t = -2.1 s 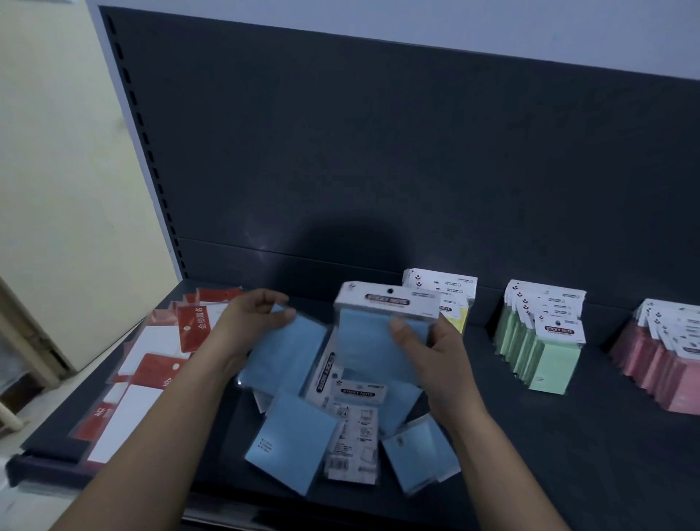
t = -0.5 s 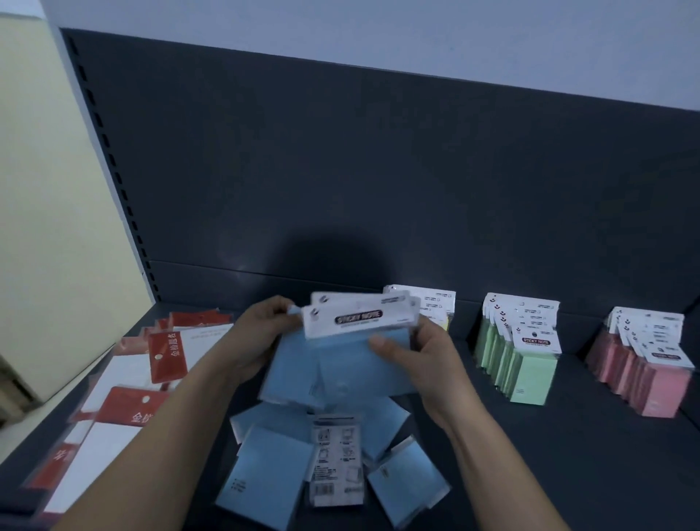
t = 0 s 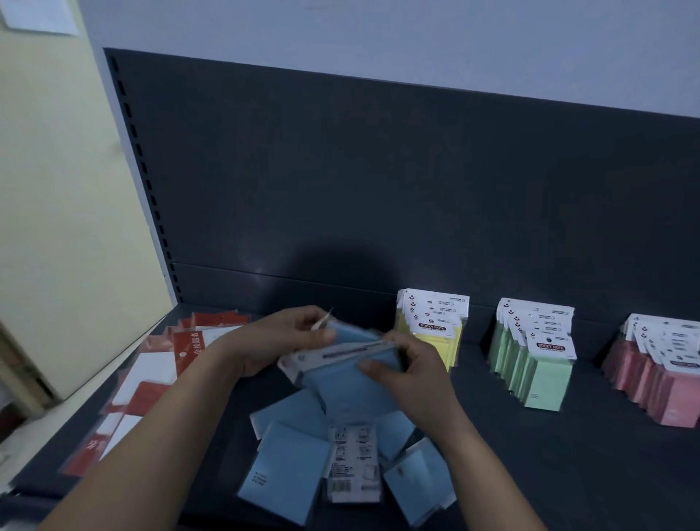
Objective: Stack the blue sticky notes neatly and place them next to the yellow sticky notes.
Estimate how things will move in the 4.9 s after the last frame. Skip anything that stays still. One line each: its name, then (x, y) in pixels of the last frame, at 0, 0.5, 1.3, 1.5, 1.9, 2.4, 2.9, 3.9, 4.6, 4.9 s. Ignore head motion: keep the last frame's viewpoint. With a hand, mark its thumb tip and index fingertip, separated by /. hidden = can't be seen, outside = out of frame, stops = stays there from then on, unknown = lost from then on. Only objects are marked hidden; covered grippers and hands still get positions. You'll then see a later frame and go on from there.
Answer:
wide blue sticky note bundle: (350, 381) (357, 352) (394, 342) (396, 343) (411, 349) (410, 346) (342, 308) (336, 308) stops
wide blue sticky note pack: (348, 334) (365, 296) hidden hidden hidden hidden hidden hidden hidden hidden
small blue sticky note pack: hidden hidden (347, 389) (355, 383) (363, 385) (335, 394) (337, 400) (337, 400) (327, 407) (322, 399)
left hand: (340, 337)/(339, 332) (345, 335)/(344, 310) (296, 401)/(293, 383) (345, 388)/(341, 367) (363, 395)/(350, 378) (331, 375)/(325, 368) (334, 322)/(324, 290) (324, 332)/(308, 301) (288, 410)/(283, 389) (283, 413)/(276, 405)
right hand: (358, 362)/(374, 364) (362, 332)/(376, 332) (405, 327)/(416, 339) (408, 328)/(421, 337) (421, 334)/(432, 340) (423, 331)/(433, 341) (350, 313)/(397, 269) (358, 312)/(372, 303) (310, 382)/(315, 359) (301, 409)/(306, 366)

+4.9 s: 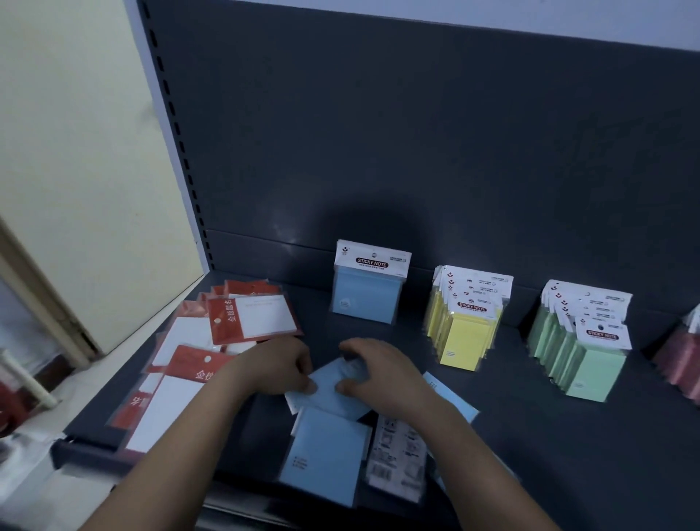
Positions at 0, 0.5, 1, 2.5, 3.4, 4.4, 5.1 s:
square blue sticky note pack: (325, 455) (325, 455) (327, 460) (365, 378) (386, 390) (492, 343) (428, 330)
square blue sticky note pack: (326, 392) (337, 372) (362, 388) hidden (391, 330) hidden hidden
small blue sticky note pack: (352, 372) hidden hidden hidden hidden hidden (380, 381)
left hand: (314, 384)/(307, 376) (324, 347)/(317, 341) (318, 451)/(302, 416) (370, 351)/(358, 331) (386, 376)/(370, 311) (443, 397)/(434, 361) (420, 332)/(416, 292)
right hand: (333, 382)/(338, 340) (340, 343)/(354, 358) (373, 366)/(385, 315) (363, 362)/(379, 357) (386, 360)/(394, 347) (487, 347)/(507, 322) (435, 330)/(452, 308)

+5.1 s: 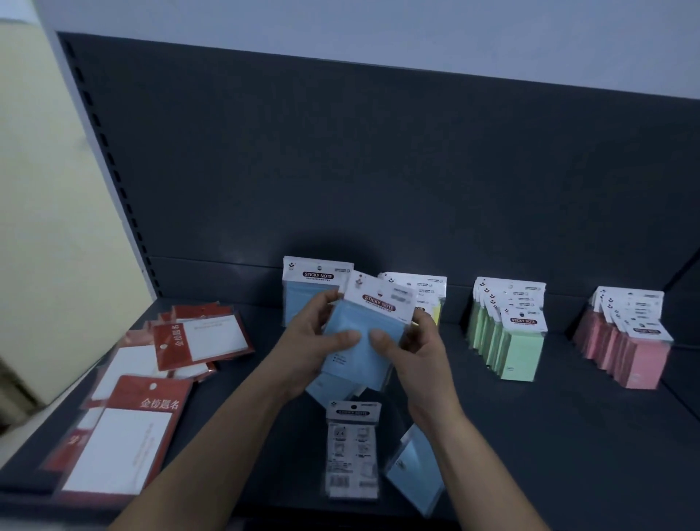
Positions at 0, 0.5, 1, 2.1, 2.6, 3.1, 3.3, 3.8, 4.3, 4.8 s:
square blue sticky note pack: (366, 332) (305, 319) (306, 316) (312, 302) stops
small blue sticky note pack: (332, 390) (332, 390) (332, 390) (332, 390) (339, 383) (332, 374) (350, 368) (352, 379) (343, 372) (328, 371)
narrow blue sticky note pack: (352, 450) (352, 450) (352, 450) (352, 450) (356, 457) (363, 407) (360, 393) (362, 410) (342, 426) (326, 435)
narrow blue sticky note packs: (417, 470) (417, 470) (417, 470) (417, 470) (417, 470) (417, 470) (417, 470) (421, 471) (385, 406) (366, 402)
left hand: (357, 334)/(354, 298) (299, 329)/(291, 292) (296, 320)/(291, 292) (306, 331)/(284, 281) (335, 378)/(325, 365) (329, 380)/(327, 360) (345, 386)/(350, 369) (356, 401)/(351, 339) (346, 382)/(348, 350) (349, 408)/(335, 354)
right hand: (372, 331)/(387, 309) (307, 323)/(323, 291) (323, 326)/(333, 301) (326, 329)/(344, 307) (342, 422)/(353, 395) (371, 376)/(376, 375) (372, 361)/(380, 361) (402, 469)/(432, 432) (374, 387)/(394, 380) (367, 388)/(368, 365)

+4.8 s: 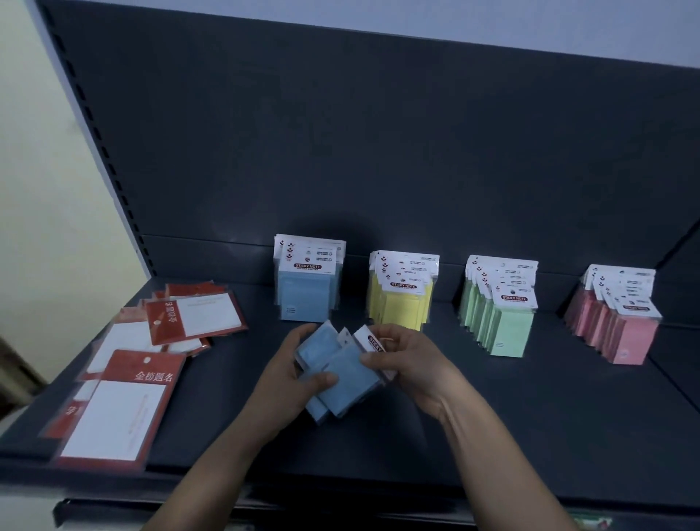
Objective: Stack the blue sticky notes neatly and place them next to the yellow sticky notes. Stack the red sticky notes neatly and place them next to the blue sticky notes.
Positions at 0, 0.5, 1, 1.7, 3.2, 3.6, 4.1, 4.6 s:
small blue sticky note pack: (318, 345) (273, 306) (302, 311) (323, 339) (304, 299) (305, 300) (305, 300) (291, 297)
narrow blue sticky note pack: (317, 407) (312, 332) hidden hidden hidden hidden hidden hidden
narrow blue sticky note packs: (353, 372) (367, 339) (345, 339) hidden hidden hidden hidden hidden
left hand: (339, 380)/(326, 330) (291, 321)/(258, 293) (325, 332)/(293, 306) (327, 341)/(293, 274) (307, 326)/(279, 281) (310, 331)/(275, 265) (310, 329)/(281, 266) (200, 323)/(208, 298)
right hand: (357, 361)/(358, 339) (370, 336)/(383, 318) (348, 328)/(364, 309) (344, 322)/(352, 293) (309, 319)/(317, 298) (304, 322)/(344, 275) (304, 317)/(333, 277) (273, 321)/(283, 285)

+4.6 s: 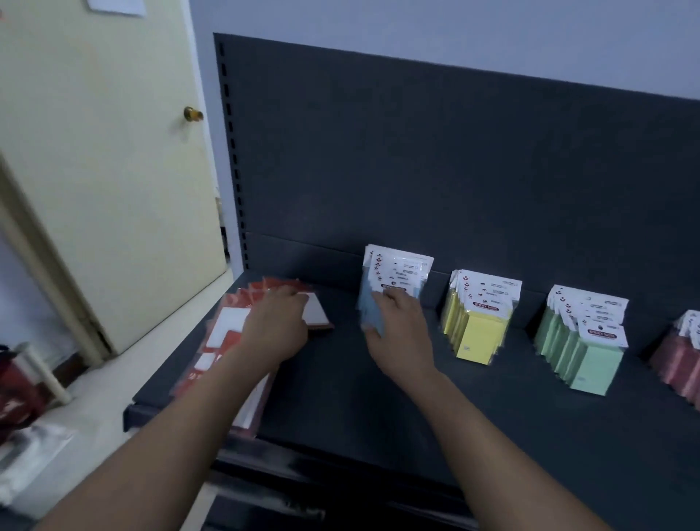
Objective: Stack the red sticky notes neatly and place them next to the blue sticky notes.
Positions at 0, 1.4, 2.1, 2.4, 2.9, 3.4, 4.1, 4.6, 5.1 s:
red and white sticky note pack: (301, 312) (320, 376) (321, 346) (297, 302) (321, 281) (335, 280) hidden hidden hidden
red and white sticky note pack: (243, 389) (230, 384) (245, 305) hidden hidden hidden hidden hidden hidden
red and white sticky note pack: hidden hidden (261, 326) (261, 326) (261, 326) (296, 338) (280, 276) (288, 264) (282, 260)
red and white sticky note pack: hidden hidden hidden (205, 285) (205, 285) (205, 285) (205, 285) (209, 276) (171, 177)
left hand: (301, 317)/(306, 294) (257, 343)/(243, 335) (254, 259)/(249, 269) (269, 243)/(278, 264) (270, 248)/(269, 248) (322, 312)/(321, 303) (282, 262)/(282, 241) (244, 264)/(250, 264) (213, 201)/(214, 201)
right hand: (366, 323)/(376, 291) (275, 332)/(287, 318) (307, 308)/(303, 303) (314, 276)/(316, 276) (335, 266)/(330, 267) (350, 264)/(345, 263) (323, 273)/(319, 270) (334, 264)/(330, 261) (331, 268)/(326, 264)

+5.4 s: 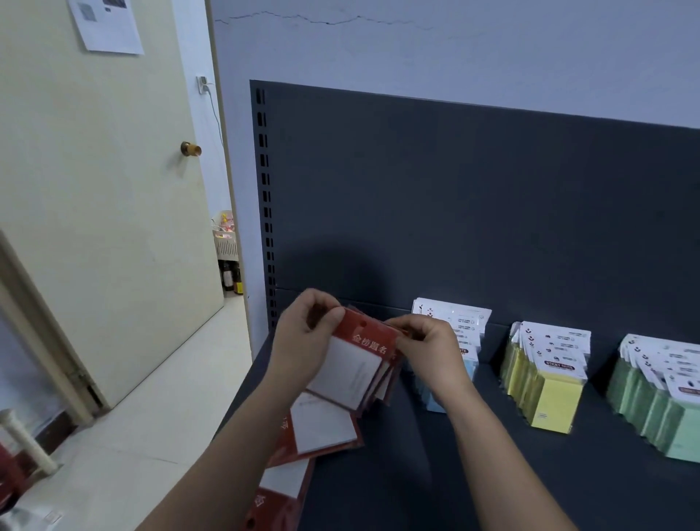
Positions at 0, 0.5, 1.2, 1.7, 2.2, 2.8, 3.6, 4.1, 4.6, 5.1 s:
red and white sticky note pack: (350, 361) (367, 360) (375, 349) (372, 349) hidden hidden hidden hidden hidden hidden
red and white sticky note pack: (315, 426) (315, 426) (315, 426) (315, 426) (315, 426) (315, 426) (315, 426) (315, 426) (315, 426) (335, 391)
red and white sticky note pack: (311, 368) (312, 359) (312, 348) (316, 319) (350, 354) (359, 350) (358, 346) (357, 360) hidden hidden
red and white sticky note pack: hidden hidden (303, 378) (303, 378) (303, 378) (297, 387) (302, 307) (329, 337) (339, 344) (348, 339)
left hand: (338, 306)/(338, 308) (350, 313)/(347, 310) (286, 316)/(295, 318) (291, 273)/(299, 279) (343, 312)/(344, 305) (305, 368)/(281, 359) (309, 300)/(303, 299) (341, 312)/(337, 307) (333, 373)/(313, 365) (318, 358)/(319, 343)
right hand: (382, 332)/(379, 327) (384, 339)/(381, 333) (399, 330)/(394, 325) (388, 326)/(386, 321) (368, 318)/(368, 318) (380, 321)/(377, 313) (384, 319)/(379, 313) (365, 315)/(358, 312) (359, 326)/(356, 313) (363, 331)/(359, 318)

